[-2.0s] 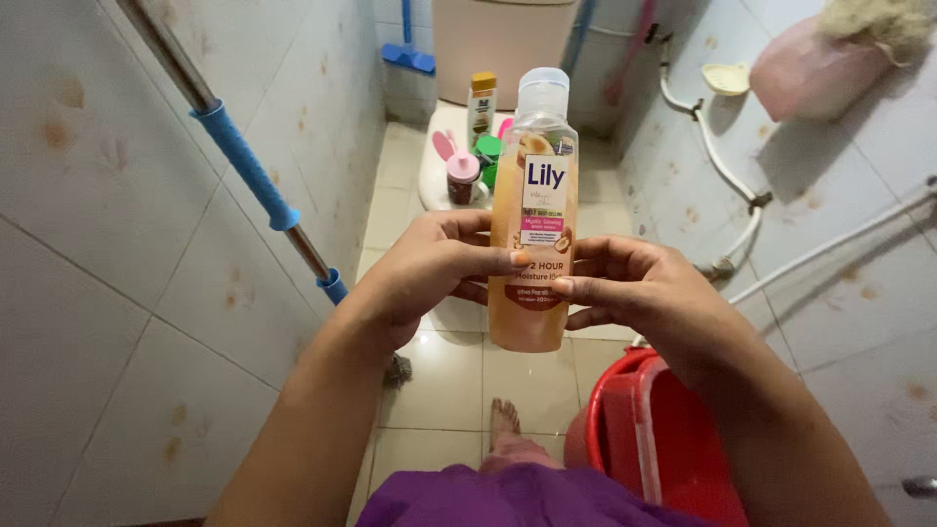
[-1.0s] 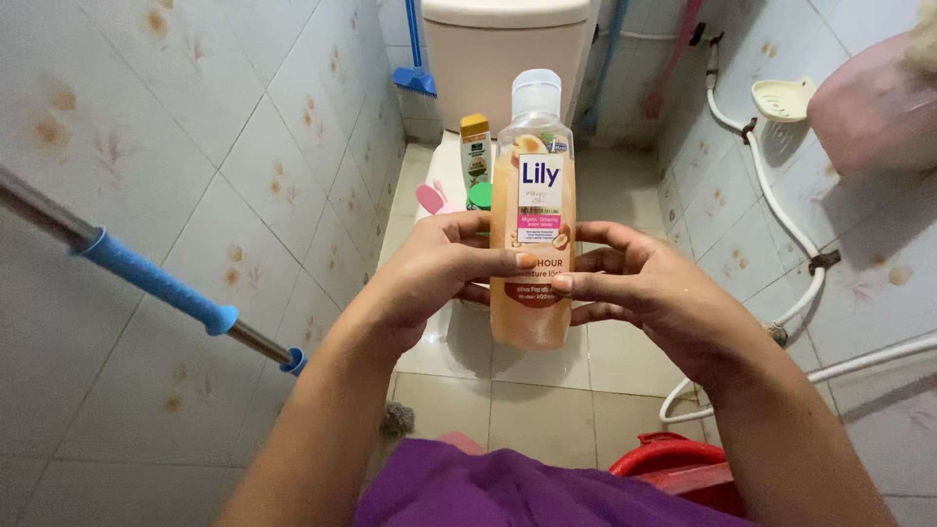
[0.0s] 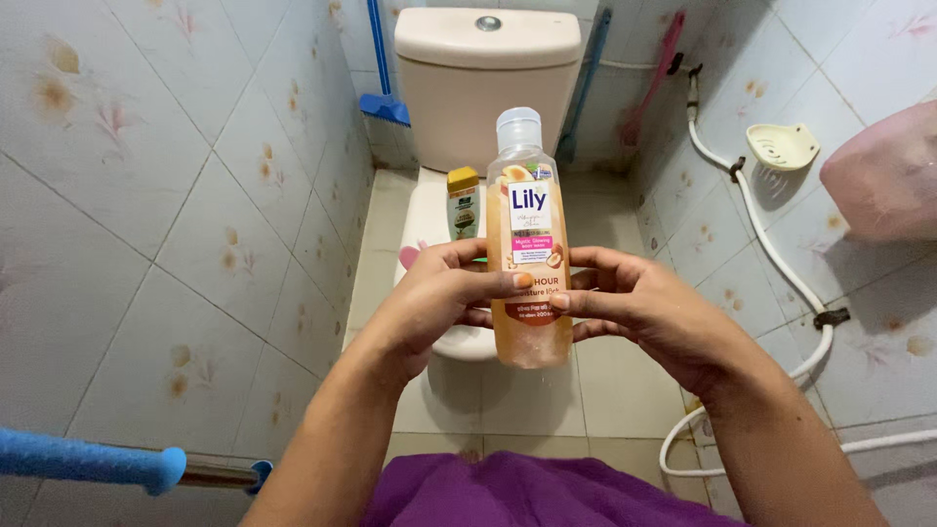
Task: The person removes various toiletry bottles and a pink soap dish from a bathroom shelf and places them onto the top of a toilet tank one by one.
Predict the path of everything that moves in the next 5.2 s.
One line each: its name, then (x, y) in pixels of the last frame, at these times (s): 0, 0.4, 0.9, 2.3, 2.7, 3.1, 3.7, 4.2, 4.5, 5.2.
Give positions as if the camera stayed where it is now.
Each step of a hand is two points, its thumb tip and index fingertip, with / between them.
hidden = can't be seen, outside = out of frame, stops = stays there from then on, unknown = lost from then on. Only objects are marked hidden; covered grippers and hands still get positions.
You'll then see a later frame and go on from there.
orange Lily body wash bottle: (527, 246) (507, 170) (513, 109) (525, 112) (512, 131) (507, 138) (505, 141) (526, 139) stops
left hand: (521, 278)/(525, 265) (503, 195)/(510, 191) (511, 134)/(513, 131) (519, 121)/(516, 117) (509, 139)/(503, 137) (506, 145)/(498, 140) (502, 151)/(495, 143) (513, 138)/(497, 136) (526, 119)/(515, 121) (528, 128)/(527, 130)
right hand: (560, 296)/(545, 266) (514, 208)/(515, 200) (519, 142)/(516, 146) (524, 138)/(524, 134) (512, 154)/(515, 149) (508, 157)/(509, 152) (508, 157)/(507, 153) (526, 157)/(525, 159) (533, 143)/(532, 146) (536, 123)/(534, 125)

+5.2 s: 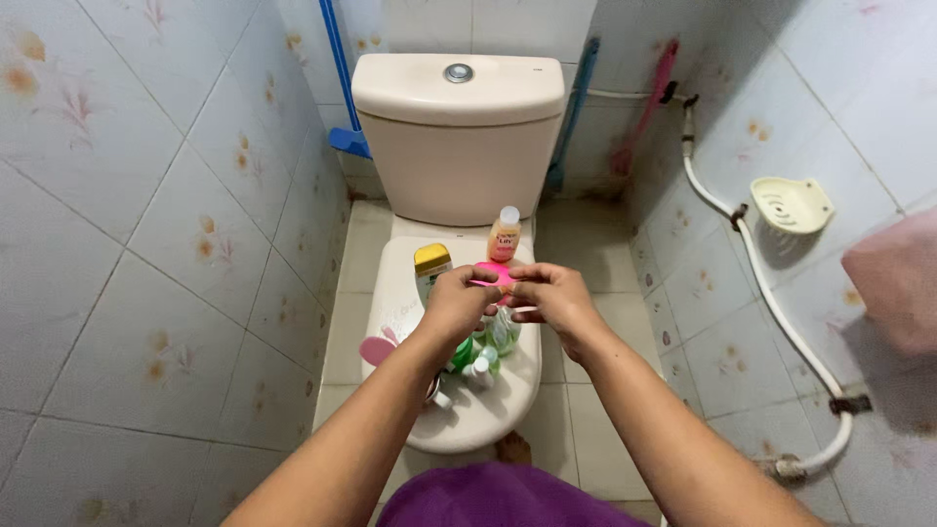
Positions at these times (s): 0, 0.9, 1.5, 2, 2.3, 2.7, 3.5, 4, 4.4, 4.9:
left hand: (500, 289)/(498, 282) (672, 435)/(658, 414) outside outside outside outside outside unknown
right hand: (514, 284)/(509, 279) (714, 465)/(702, 442) outside outside outside outside unknown

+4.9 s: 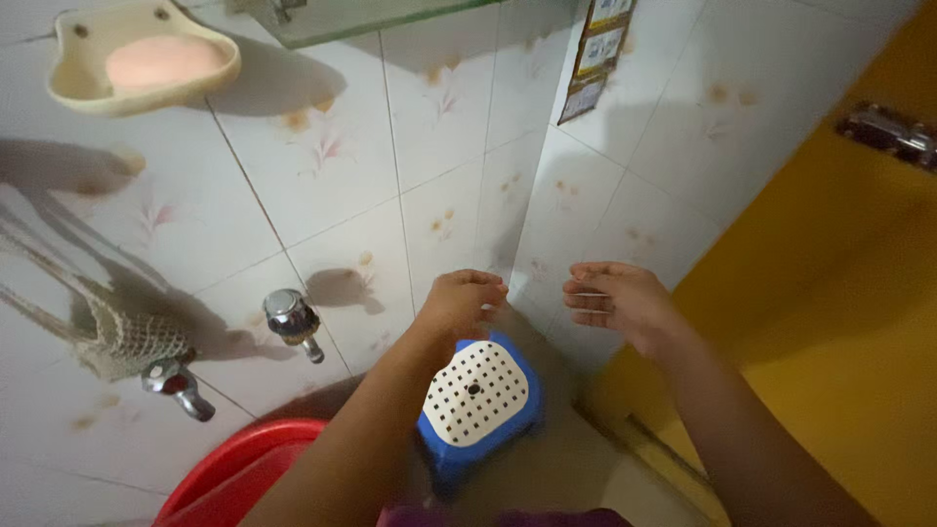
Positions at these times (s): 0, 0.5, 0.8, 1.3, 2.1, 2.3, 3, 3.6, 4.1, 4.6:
left hand: (502, 291)/(504, 289) (543, 182)/(538, 188) (604, 72)/(596, 77) outside outside outside outside outside outside outside
right hand: (582, 270)/(572, 274) (613, 152)/(603, 158) (661, 47)/(645, 59) outside outside outside outside outside outside outside

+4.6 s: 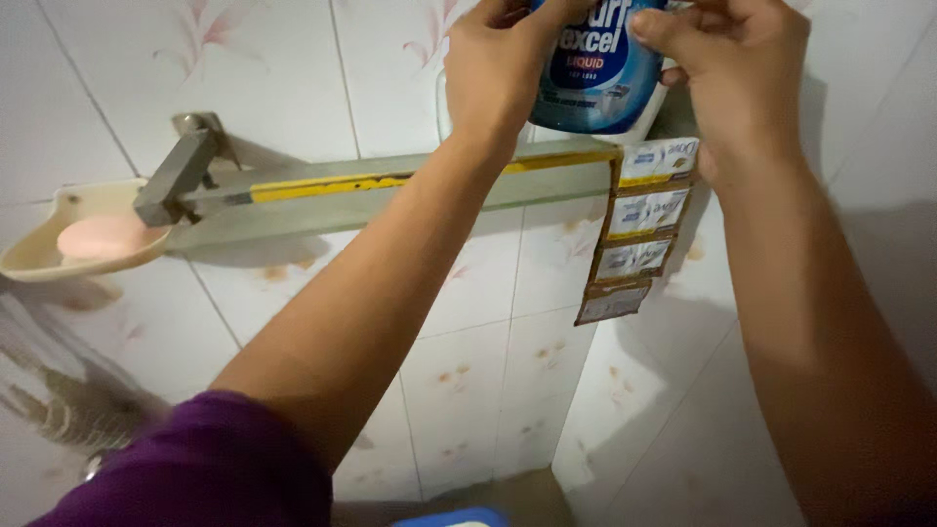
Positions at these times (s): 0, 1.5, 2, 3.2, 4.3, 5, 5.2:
blue Surf Excel detergent bottle: (597, 37) (250, 232) outside outside hidden hidden hidden
left hand: (576, 4)/(555, 6) (178, 214)/(218, 194) outside outside unknown
right hand: (645, 23)/(660, 9) (309, 224)/(327, 200) (45, 364)/(81, 316) outside outside unknown

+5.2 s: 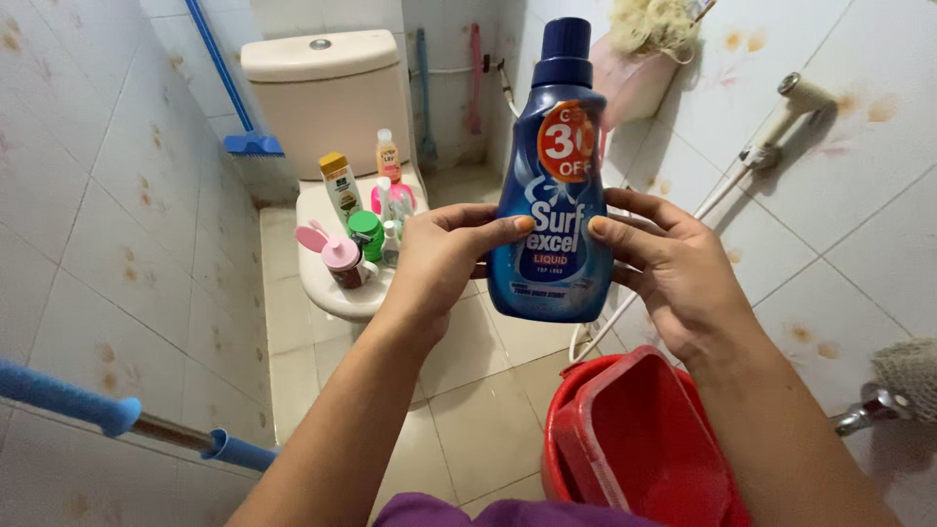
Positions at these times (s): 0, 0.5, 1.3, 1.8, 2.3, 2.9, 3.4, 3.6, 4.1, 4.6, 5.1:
blue Surf Excel detergent bottle: (553, 184) (488, 109) (420, 18) (368, 4) outside outside (368, 6) (369, 18) (369, 45) (370, 89) (369, 84)
left hand: (523, 222)/(518, 215) (471, 159)/(466, 160) (415, 76)/(409, 81) (373, 59)/(370, 66) (362, 33)/(359, 42) (368, 42)/(364, 49) (377, 63)/(372, 65) (377, 73)/(373, 72) (364, 84)/(364, 76) (362, 103)/(364, 95) (372, 114)/(371, 108)
right hand: (604, 222)/(600, 196) (538, 155)/(534, 140) (458, 67)/(450, 62) (411, 53)/(408, 52) (389, 27)/(390, 30) (382, 36)/(383, 49) (383, 52)/(391, 57) (382, 61)/(391, 67) (380, 91)/(387, 88) (381, 132)/(384, 121) (378, 137)/(386, 129)

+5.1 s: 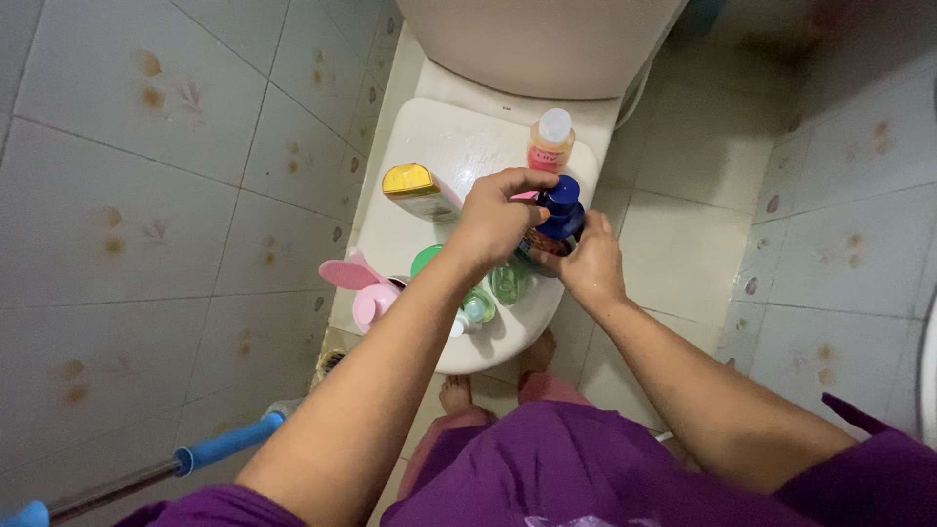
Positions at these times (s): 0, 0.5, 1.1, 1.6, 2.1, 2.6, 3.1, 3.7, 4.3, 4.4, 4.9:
blue Surf Excel detergent bottle: (553, 224) (548, 230) (547, 260) outside outside outside outside outside outside outside hidden
left hand: (543, 216)/(555, 184) (533, 227)/(544, 196) (533, 244)/(545, 210) (541, 304)/(554, 274) (552, 469)/(568, 426) outside outside outside outside outside outside
right hand: (532, 257)/(575, 224) (528, 255)/(566, 226) (532, 294)/(558, 246) (558, 382)/(579, 351) (591, 469)/(597, 444) outside outside outside outside outside outside

